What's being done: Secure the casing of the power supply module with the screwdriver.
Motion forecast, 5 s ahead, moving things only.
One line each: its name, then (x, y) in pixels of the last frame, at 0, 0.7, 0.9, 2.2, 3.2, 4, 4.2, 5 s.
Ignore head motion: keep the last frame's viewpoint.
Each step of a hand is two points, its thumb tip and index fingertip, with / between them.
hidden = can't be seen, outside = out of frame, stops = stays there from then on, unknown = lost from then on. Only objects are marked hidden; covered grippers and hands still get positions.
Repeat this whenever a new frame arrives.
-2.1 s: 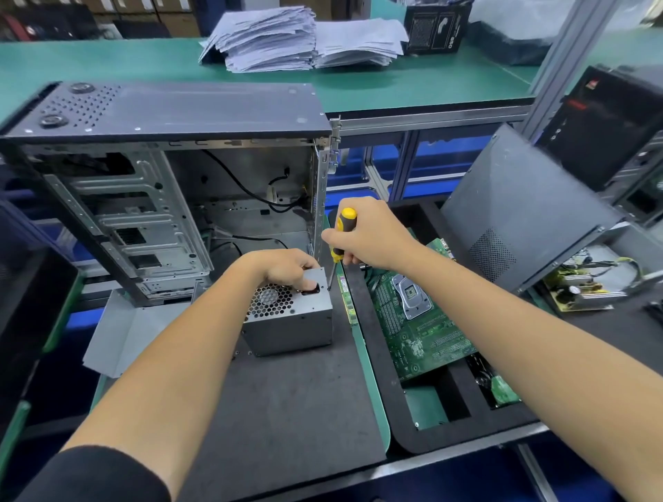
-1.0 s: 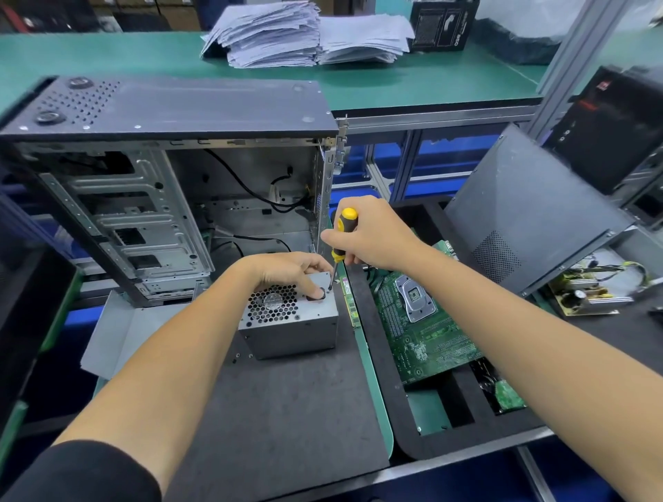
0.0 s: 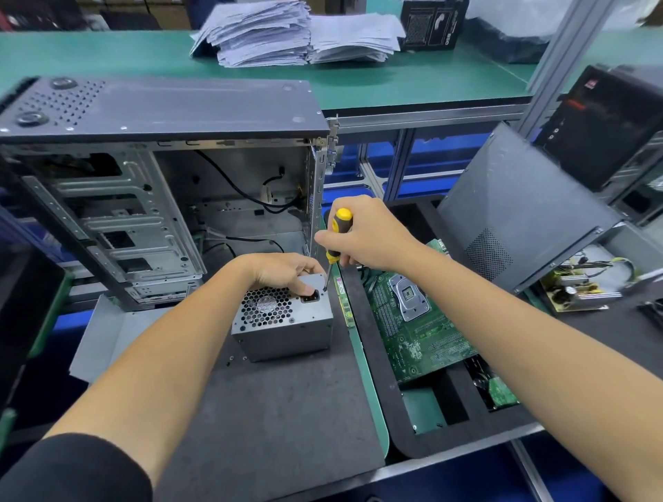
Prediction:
left hand: (310, 292)/(322, 284) (307, 304)/(328, 286) (305, 310)/(328, 291) (310, 295)/(331, 291) (302, 313)/(327, 292) (305, 318)/(329, 295) (303, 313)/(329, 293) (311, 308)/(331, 292)

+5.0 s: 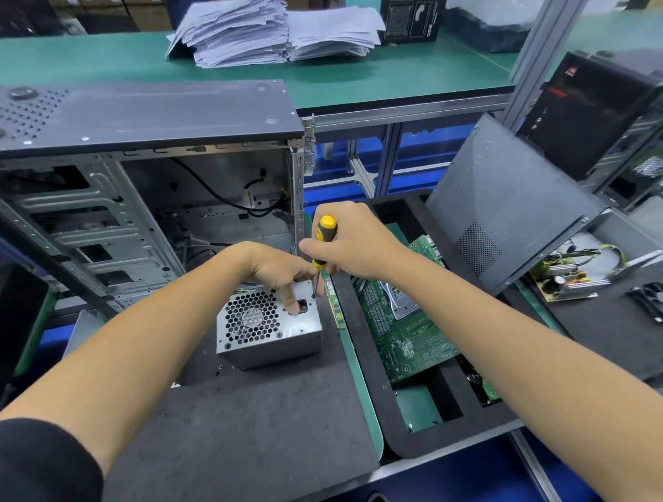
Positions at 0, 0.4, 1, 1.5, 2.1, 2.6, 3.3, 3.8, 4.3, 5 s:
yellow and black screwdriver: (322, 247) (321, 246) (321, 250) (324, 249) (325, 248) (325, 248) (334, 279) (332, 303) stops
left hand: (297, 312)/(318, 294) (297, 318)/(320, 297) (294, 316)/(315, 298) (304, 299)/(312, 293) (297, 318)/(318, 295) (297, 319)/(319, 298) (298, 309)/(315, 294) (293, 313)/(311, 293) (294, 307)/(311, 296) (293, 315)/(314, 301)
right hand: (304, 236)/(323, 239) (304, 235)/(322, 237) (302, 239)/(321, 241) (306, 237)/(325, 239) (307, 235)/(324, 238) (305, 235)/(324, 236) (310, 265)/(332, 270) (315, 296)/(327, 301) stops

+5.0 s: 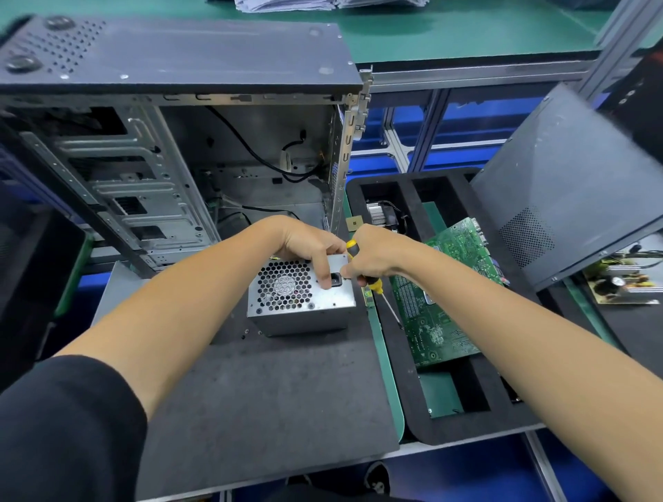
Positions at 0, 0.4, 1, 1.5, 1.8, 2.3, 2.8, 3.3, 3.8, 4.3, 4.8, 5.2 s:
yellow and black screwdriver: (372, 278) (374, 281) (375, 276) (382, 207) (358, 217) (353, 225) (358, 222) (373, 214) stops
left hand: (328, 289)/(349, 276) (330, 294)/(359, 280) (337, 288)/(360, 270) (326, 295)/(348, 267) (326, 294)/(338, 268) (331, 293)/(337, 270) (336, 292)/(354, 254) (340, 287)/(348, 275) (349, 276)/(340, 274) (346, 276)/(337, 273) (349, 274)/(336, 273) (353, 273)/(338, 272)
right hand: (353, 274)/(365, 275) (350, 273)/(365, 279) (355, 272)/(364, 270) (356, 186)/(374, 203) (335, 195)/(351, 213) (328, 207)/(348, 218) (339, 196)/(356, 211) (361, 183)/(375, 203) (356, 181)/(371, 202) (357, 182)/(367, 205) stops

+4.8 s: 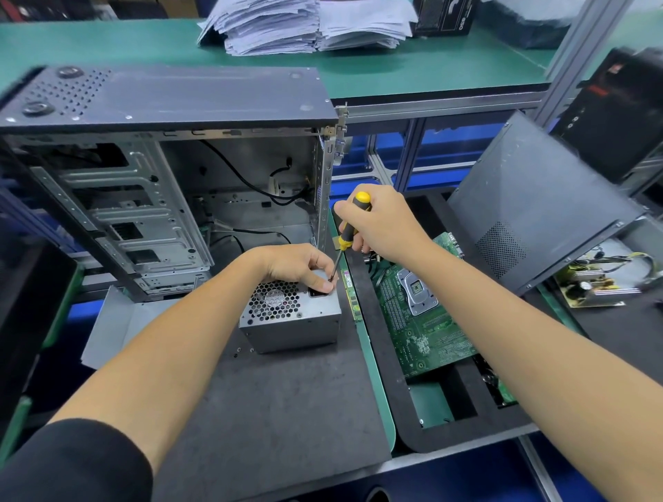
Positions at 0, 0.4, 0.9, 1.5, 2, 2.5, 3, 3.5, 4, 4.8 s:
yellow and black screwdriver: (349, 230) (349, 229) (349, 232) (348, 236) (340, 241) (328, 248) (326, 259) (325, 258) (328, 263) (333, 265)
left hand: (334, 288)/(322, 288) (337, 287)/(324, 287) (336, 290)/(325, 288) (326, 300)/(330, 289) (325, 299)/(331, 288) (328, 294)/(333, 286) (325, 294)/(332, 286) (323, 290)/(331, 287) (324, 291)/(342, 271) (321, 293)/(337, 280)
right hand: (341, 202)/(351, 220) (340, 203)/(350, 220) (344, 206)/(354, 224) (339, 207)/(355, 222) (326, 215)/(342, 227) (305, 238)/(317, 234) (320, 230)/(317, 230) (317, 242)/(320, 241) (324, 244)/(328, 238) (317, 244)/(331, 232)

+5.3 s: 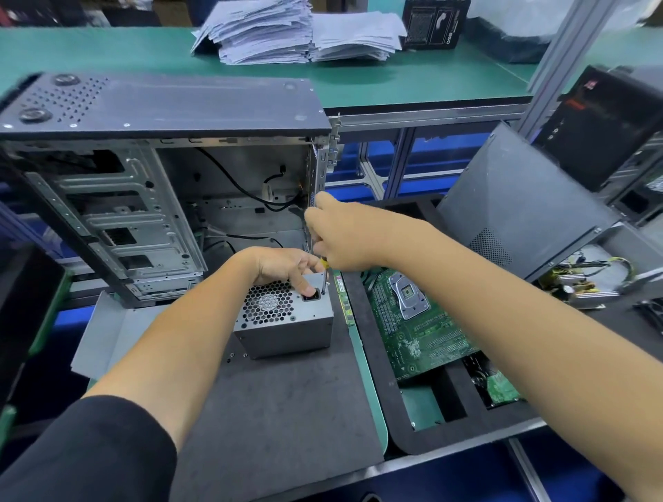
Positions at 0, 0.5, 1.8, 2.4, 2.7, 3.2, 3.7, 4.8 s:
yellow and black screwdriver: (324, 264) (320, 267) (324, 279) (325, 271) (325, 279) (324, 277) (324, 283) (247, 288)
left hand: (313, 297)/(314, 291) (309, 295)/(318, 285) (314, 295)/(324, 278) (318, 298)/(325, 285) (317, 300)/(320, 279) (316, 294)/(326, 280) (317, 294)/(332, 278) (218, 357)/(220, 350)
right hand: (316, 244)/(322, 235) (318, 254)/(317, 248) (307, 234)/(321, 232) (317, 258)/(320, 247) (316, 247)/(323, 238) (307, 240)/(319, 232) (299, 246)/(319, 239) (239, 298)/(243, 286)

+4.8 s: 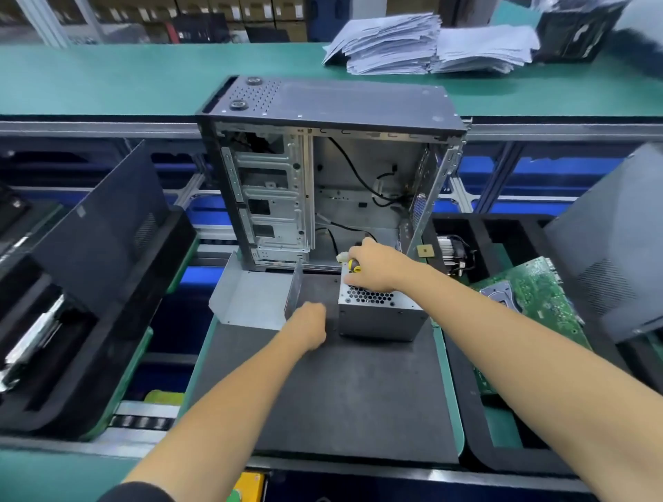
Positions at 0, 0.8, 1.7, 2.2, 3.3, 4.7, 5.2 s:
yellow and black screwdriver: (354, 267) (388, 207) (418, 219) (424, 228) (407, 259) (407, 270) (409, 268)
small screw: hidden (349, 254) (395, 266) (403, 280) (407, 288) stops
left hand: (313, 324)/(315, 320) (340, 252)/(350, 252) (392, 268)/(393, 272) (404, 281)/(401, 282) (395, 285)/(404, 270) (394, 281)/(396, 264) unknown
right hand: (347, 273)/(350, 265) (372, 190)/(388, 209) (409, 199)/(422, 207) (407, 215)/(424, 213) (382, 233)/(408, 227) (401, 246)/(402, 234) (407, 237)/(412, 235)

